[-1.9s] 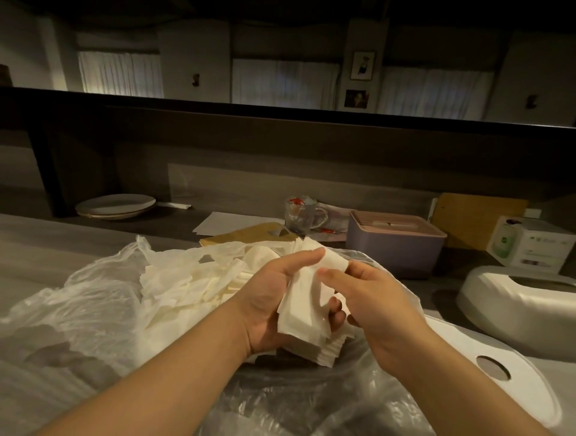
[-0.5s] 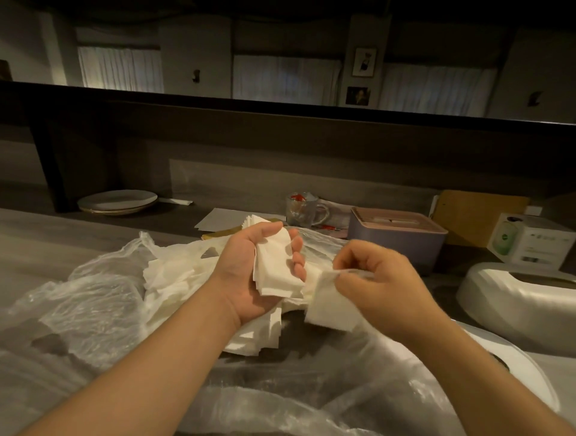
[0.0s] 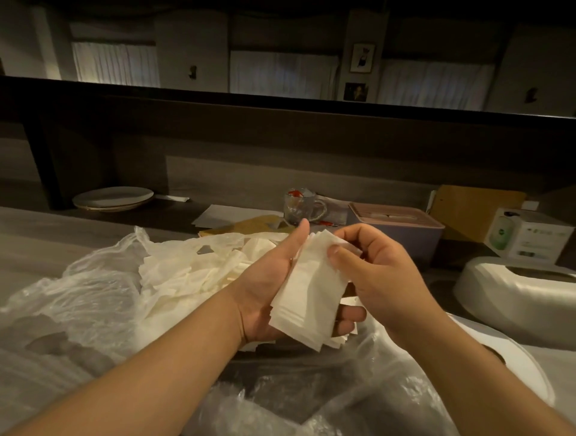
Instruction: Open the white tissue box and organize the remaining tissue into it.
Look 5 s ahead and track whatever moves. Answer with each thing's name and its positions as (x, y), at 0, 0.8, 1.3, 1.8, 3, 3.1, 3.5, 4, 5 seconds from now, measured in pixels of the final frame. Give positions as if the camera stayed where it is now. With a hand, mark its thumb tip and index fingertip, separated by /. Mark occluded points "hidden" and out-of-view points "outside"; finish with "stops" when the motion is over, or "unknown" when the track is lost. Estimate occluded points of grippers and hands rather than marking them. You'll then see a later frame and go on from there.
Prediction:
stack of folded white tissues: (304, 289) (293, 273) (282, 268) (282, 268) (304, 282) (304, 282) (281, 261) (280, 265) (305, 284)
white tissue sheet: hidden hidden (323, 312) (327, 305) (312, 287) hidden hidden hidden hidden
white tissue sheet: hidden hidden hidden hidden hidden hidden (324, 315) (320, 309) (319, 286)
left hand: (317, 224)/(357, 264) (316, 247)/(334, 250) (298, 234)/(315, 244) (296, 235)/(312, 244) (327, 240)/(349, 253) (325, 238)/(349, 253) (294, 228)/(312, 234) (292, 230)/(307, 240) (321, 237)/(345, 256)
right hand: (327, 246)/(326, 238) (312, 264)/(322, 212) (306, 332)/(311, 295) (323, 291)/(318, 282) (290, 300)/(311, 210) (280, 335)/(299, 221) (321, 246)/(325, 247) (325, 310)/(313, 303) (334, 264)/(319, 262)

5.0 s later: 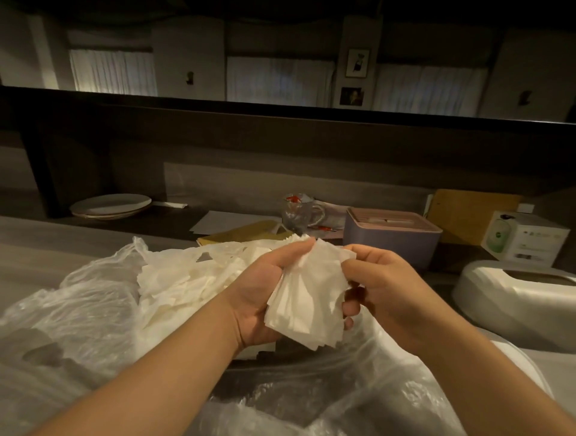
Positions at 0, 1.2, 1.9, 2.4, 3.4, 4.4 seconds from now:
stack of folded white tissues: (306, 292) (323, 282) (565, 407) outside (558, 407) (434, 334)
clear plastic bag of loose tissues: (198, 312) (198, 312) (198, 312) (198, 312) (235, 313) (235, 326)
left hand: (322, 245)/(346, 264) (327, 284)/(337, 270) (507, 398)/(510, 352) outside/(514, 341) (401, 333)/(414, 312) (397, 319)/(394, 303)
right hand: (335, 271)/(319, 269) (308, 288)/(305, 259) (538, 409)/(547, 340) outside (560, 421)/(539, 361) (438, 298)/(450, 311)

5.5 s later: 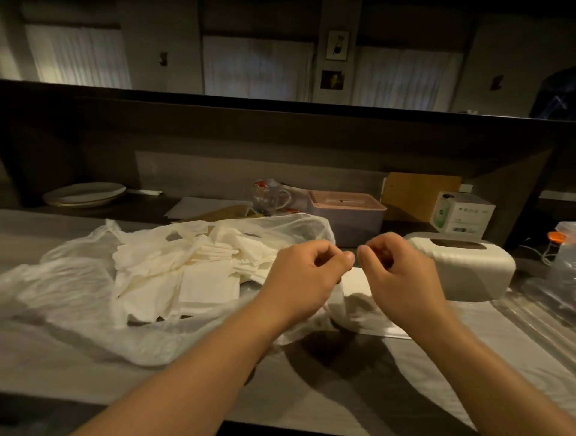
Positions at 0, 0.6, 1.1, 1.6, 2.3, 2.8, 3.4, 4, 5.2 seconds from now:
small stack of folded white tissues: hidden hidden hidden hidden (257, 251) (271, 227) (222, 232) (217, 242) (243, 258)
left hand: (350, 249)/(349, 268) (195, 243)/(192, 253) (242, 286)/(229, 231) (241, 228)/(248, 221) (257, 252)/(258, 227) (242, 206)/(247, 226) (208, 208)/(231, 204) (208, 204)/(241, 216) (241, 205)/(276, 229)
right hand: (358, 244)/(360, 248) (239, 259)/(245, 247) (268, 265)/(261, 242) (251, 263)/(266, 262) (265, 252)/(268, 249) (284, 221)/(278, 222) (271, 243)/(269, 239) (259, 254)/(256, 244) (264, 231)/(255, 233)

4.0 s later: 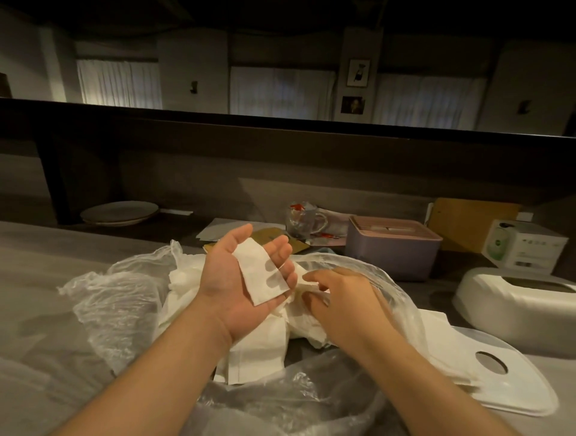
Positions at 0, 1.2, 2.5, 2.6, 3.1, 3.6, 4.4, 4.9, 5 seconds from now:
small stack of folded white tissues: (261, 271) (294, 292) (301, 293) (302, 295) (300, 293) (293, 289) (256, 265) stops
left hand: (254, 229)/(287, 241) (296, 232)/(329, 259) (308, 275)/(319, 261) (309, 276)/(320, 263) (321, 298)/(335, 276) (311, 271)/(330, 276) (241, 224)/(279, 236) (246, 226)/(280, 238) (246, 226)/(280, 238)
right hand: (305, 286)/(300, 273) (316, 262)/(307, 263) (321, 259)/(320, 259) (318, 260)/(318, 259) (319, 260)/(314, 265) (321, 255)/(313, 249) (262, 338)/(254, 310) (252, 360)/(252, 323) (256, 354)/(261, 331)

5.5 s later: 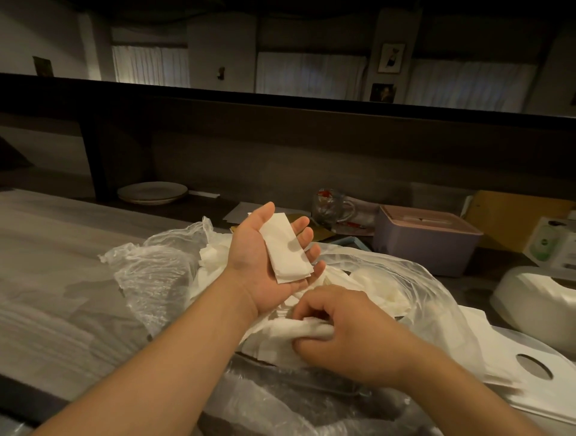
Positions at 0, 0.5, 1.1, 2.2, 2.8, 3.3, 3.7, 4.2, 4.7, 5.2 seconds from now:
small stack of folded white tissues: (286, 249) (287, 250) (303, 254) (327, 268) (332, 287) (324, 274) (312, 259) (316, 258) (316, 248) (310, 254)
loose bunch of white tissues: (292, 334) (310, 319) (336, 272) (353, 265) (344, 296) hidden hidden hidden hidden hidden
left hand: (278, 208)/(310, 223) (283, 210)/(314, 226) (323, 229)/(337, 234) (348, 268)/(337, 243) (338, 236)/(359, 254) (347, 245)/(366, 259) (312, 214)/(352, 237) (323, 218)/(358, 242) (335, 222)/(350, 237) (321, 220)/(336, 233)
right hand: (295, 340)/(292, 329) (315, 321)/(310, 294) (337, 259)/(343, 239) (347, 251)/(346, 256) (347, 258)/(339, 253) (334, 257)/(349, 224) (307, 295)/(311, 259) (312, 277)/(309, 267) (297, 268)/(306, 271) (316, 261)/(305, 267)

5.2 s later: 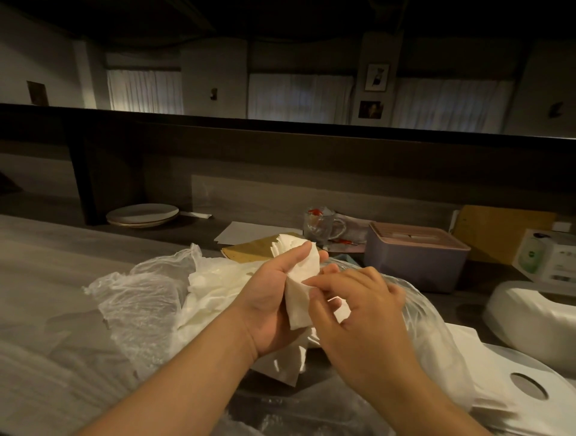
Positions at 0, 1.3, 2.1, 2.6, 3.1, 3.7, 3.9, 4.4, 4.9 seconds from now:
small stack of folded white tissues: (301, 279) (288, 282) (290, 282) (290, 283) (290, 283) (290, 283) (290, 284) (291, 284) (305, 299)
white tissue sheet: hidden hidden hidden hidden hidden (335, 330) (335, 326) (343, 306) (333, 318)
left hand: (312, 244)/(328, 255) (302, 254)/(322, 257) (304, 254)/(324, 259) (305, 256)/(325, 260) (304, 255)/(323, 260) (304, 255)/(324, 261) (305, 255)/(325, 260) (305, 256)/(325, 261) (332, 271)/(357, 289)
right hand: (308, 287)/(297, 293) (315, 328)/(314, 307) (335, 324)/(317, 306) (363, 314)/(345, 305) (328, 320)/(327, 304) (327, 332)/(322, 300) (328, 312)/(324, 306) (350, 288)/(347, 292) (342, 279)/(334, 278)

